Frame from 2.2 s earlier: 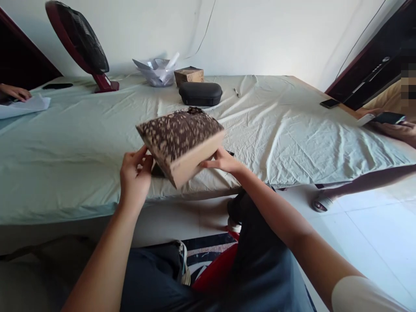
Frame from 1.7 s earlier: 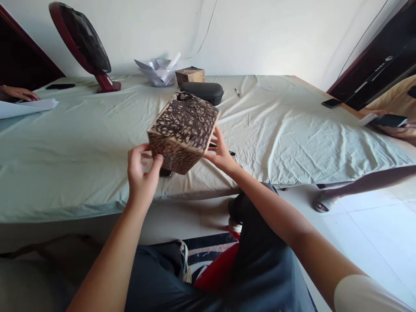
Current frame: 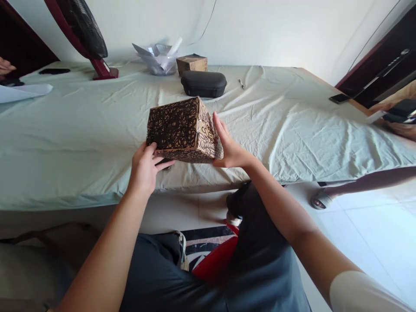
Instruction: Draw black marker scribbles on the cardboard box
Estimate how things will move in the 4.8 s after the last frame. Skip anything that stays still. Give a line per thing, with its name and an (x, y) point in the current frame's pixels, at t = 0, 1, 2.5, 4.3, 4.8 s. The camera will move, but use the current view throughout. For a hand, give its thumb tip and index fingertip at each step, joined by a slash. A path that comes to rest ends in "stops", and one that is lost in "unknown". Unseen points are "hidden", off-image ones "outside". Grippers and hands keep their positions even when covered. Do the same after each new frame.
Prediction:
cardboard box with black scribbles: (183, 132) (199, 120) (168, 125) (172, 124) (173, 125)
black marker: hidden hidden (219, 142) (207, 154) (209, 156)
left hand: (160, 141)/(159, 144) (183, 154)/(170, 125) (166, 140)/(154, 136) (176, 140)/(167, 136) (177, 141)/(167, 136)
right hand: (209, 164)/(213, 113) (222, 121)/(208, 128) (220, 144)/(217, 141) (195, 153)/(195, 151) (195, 153)/(197, 155)

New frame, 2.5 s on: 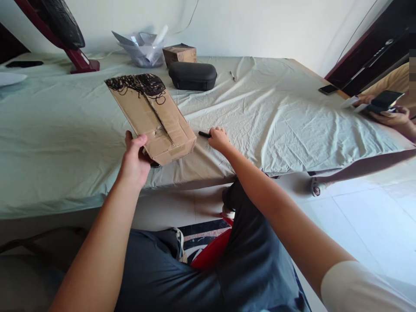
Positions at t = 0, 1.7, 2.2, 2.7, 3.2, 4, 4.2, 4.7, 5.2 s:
cardboard box with black scribbles: (152, 119) (158, 119) (159, 119) (162, 120) (162, 120) (162, 121) (161, 120) (165, 114) (167, 112)
black marker: (211, 136) (194, 148) (195, 149) (215, 114) (219, 137) (211, 135) (208, 133) (218, 141) hidden
left hand: (151, 135)/(139, 132) (164, 135)/(154, 132) (164, 136)/(154, 132) (164, 136)/(153, 132) (163, 135)/(152, 132) (159, 134)/(149, 133) (156, 134)/(147, 132) (150, 132)/(161, 131) (161, 135)/(167, 131)
right hand: (212, 138)/(208, 136) (182, 147)/(183, 146) (181, 147)/(185, 150) (221, 102)/(211, 105) (226, 143)/(218, 140) (216, 138)/(210, 134) (215, 138)/(208, 131) (191, 126)/(181, 132) (197, 123)/(193, 127)

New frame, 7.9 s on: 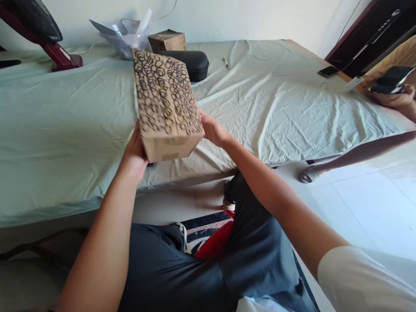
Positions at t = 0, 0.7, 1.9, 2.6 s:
cardboard box with black scribbles: (166, 107) (160, 114) (158, 90) (150, 96)
left hand: (149, 129)/(151, 121) (122, 119)/(155, 122) (180, 151)/(167, 144) (147, 141)/(103, 118)
right hand: (195, 111)/(180, 117) (187, 127)/(185, 99) (193, 138)/(185, 96) (181, 150)/(187, 91)

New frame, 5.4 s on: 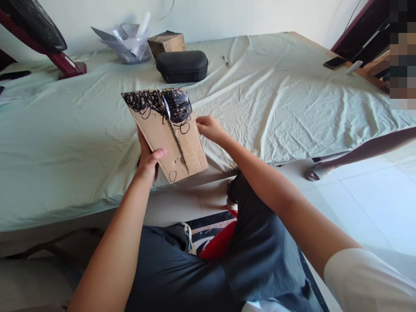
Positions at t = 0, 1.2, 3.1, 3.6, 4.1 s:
black marker: hidden (201, 130) (220, 79) (168, 121) (171, 115)
left hand: (166, 150)/(154, 124) (160, 145)/(157, 134) (166, 143)/(152, 123) stops
right hand: (195, 125)/(191, 128) (203, 131)/(201, 130) (211, 62)/(197, 70) (154, 119)/(149, 119) (158, 113)/(151, 111)

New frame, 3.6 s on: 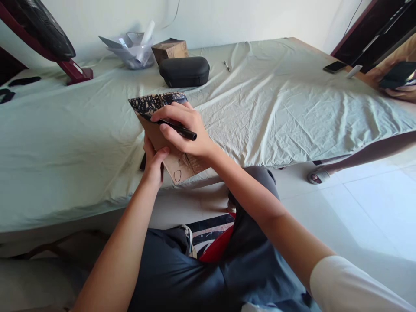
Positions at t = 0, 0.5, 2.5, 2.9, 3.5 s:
black marker: (171, 126) (174, 120) (186, 120) (193, 115) (222, 100)
right hand: (157, 124)/(152, 124) (161, 118)/(155, 116) (175, 110)/(172, 118) (185, 96)/(180, 111) (212, 100)/(216, 91)

